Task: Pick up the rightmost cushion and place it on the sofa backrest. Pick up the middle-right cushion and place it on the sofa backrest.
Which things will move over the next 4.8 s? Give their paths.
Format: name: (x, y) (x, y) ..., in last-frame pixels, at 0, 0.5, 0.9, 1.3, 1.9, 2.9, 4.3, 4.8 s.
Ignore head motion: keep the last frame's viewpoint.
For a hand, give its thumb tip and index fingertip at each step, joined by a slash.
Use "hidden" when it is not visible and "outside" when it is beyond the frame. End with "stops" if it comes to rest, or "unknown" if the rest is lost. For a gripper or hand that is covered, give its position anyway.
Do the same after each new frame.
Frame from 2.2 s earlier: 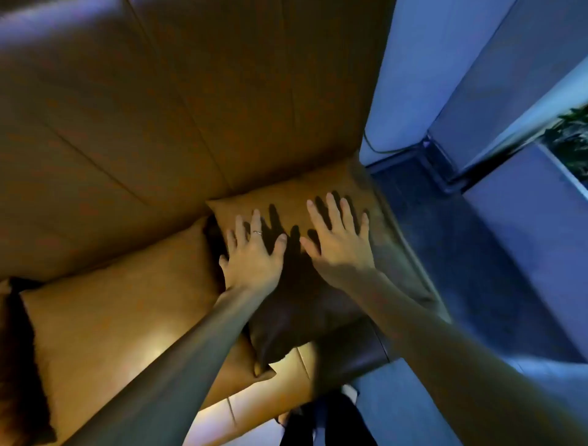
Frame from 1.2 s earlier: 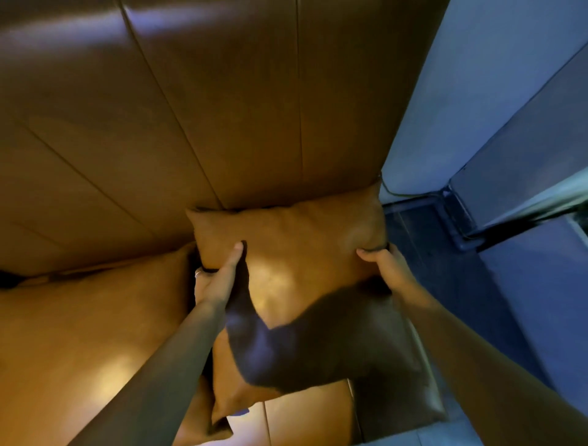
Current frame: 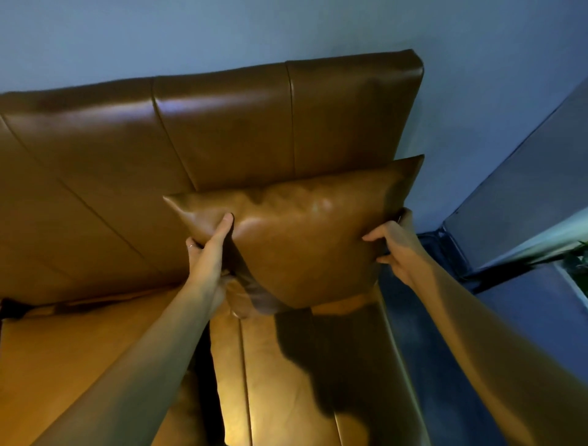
brown leather cushion: (83, 368) (83, 368) (83, 368) (83, 368) (84, 407) (57, 286) (88, 278) (105, 277)
left hand: (231, 216)/(199, 233) (223, 218)/(199, 230) (131, 245)/(108, 234) (14, 340)/outside (19, 360)/(8, 375) outside outside outside
right hand: (365, 239)/(383, 208) (359, 237)/(398, 190) (212, 264)/(211, 214) (82, 348)/(103, 305) (127, 344)/(181, 331) (80, 273)/(147, 248) (90, 267)/(157, 244) outside

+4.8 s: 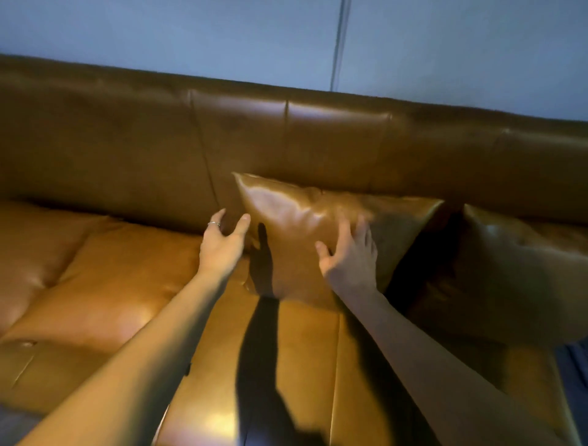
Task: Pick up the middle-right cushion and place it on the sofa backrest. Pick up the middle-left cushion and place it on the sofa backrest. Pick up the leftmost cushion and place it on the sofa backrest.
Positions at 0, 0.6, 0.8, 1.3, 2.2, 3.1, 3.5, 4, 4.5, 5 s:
brown leather cushion: (115, 285) (115, 285) (115, 285) (143, 289) (165, 218) (172, 223) (173, 222) (191, 221) stops
brown leather cushion: (32, 257) (32, 257) (32, 257) (32, 257) (32, 257) (32, 257) (32, 257) (32, 257) (32, 257) (26, 268)
left hand: (244, 213)/(222, 207) (77, 263)/(60, 265) (82, 264)/(65, 269) (93, 238)/(83, 254) (65, 168)/(88, 191) (94, 175)/(99, 197) (61, 205)/(60, 213) unknown
right hand: (319, 241)/(343, 209) (143, 283)/(166, 246) (127, 281)/(159, 254) (173, 253)/(209, 258) (181, 230)/(223, 210) (170, 216)/(215, 213) (170, 227)/(205, 237) (25, 246)/(75, 227) outside/(18, 241) (29, 240)/(77, 243)

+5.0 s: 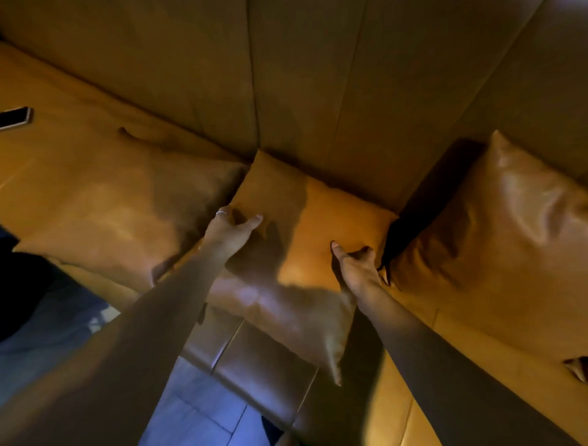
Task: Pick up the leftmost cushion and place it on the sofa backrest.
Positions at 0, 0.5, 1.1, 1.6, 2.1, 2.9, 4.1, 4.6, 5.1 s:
brown leather cushion: (294, 257) (293, 257) (313, 187) (329, 168) (324, 157) (323, 161) (300, 141) stops
brown leather cushion: (129, 207) (129, 207) (129, 207) (129, 207) (129, 207) (129, 207) (129, 207) (142, 211) (121, 83)
left hand: (262, 211)/(232, 208) (272, 189)/(239, 197) (244, 108)/(221, 130) (276, 97)/(244, 122) (275, 87)/(239, 111) (240, 155)/(250, 161) (88, 174)/(79, 179) (101, 139)/(90, 160) (36, 26)/(38, 59)
right hand: (338, 239)/(369, 247) (335, 239)/(365, 244) (368, 210)/(399, 188) (377, 196)/(413, 180) (367, 182)/(412, 158) (356, 179)/(405, 172) (156, 189)/(205, 186) (171, 183)/(213, 191) (157, 109)/(205, 95)

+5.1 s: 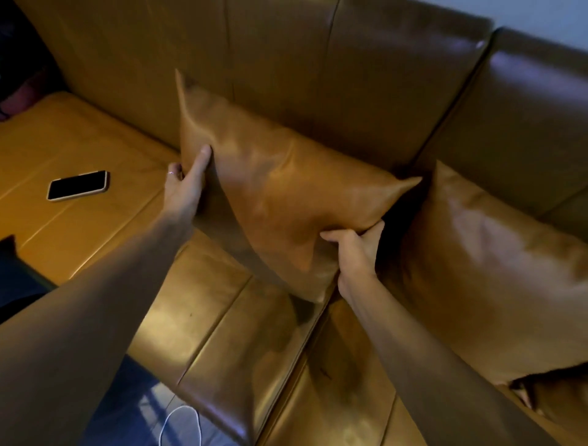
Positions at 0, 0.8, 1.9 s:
brown leather cushion: (271, 193) (299, 189) (295, 178)
left hand: (208, 145)/(180, 163) (273, 158)/(233, 178) (282, 184)/(256, 186)
right hand: (323, 232)/(364, 211) (334, 205)/(365, 191) (341, 209)/(368, 206)

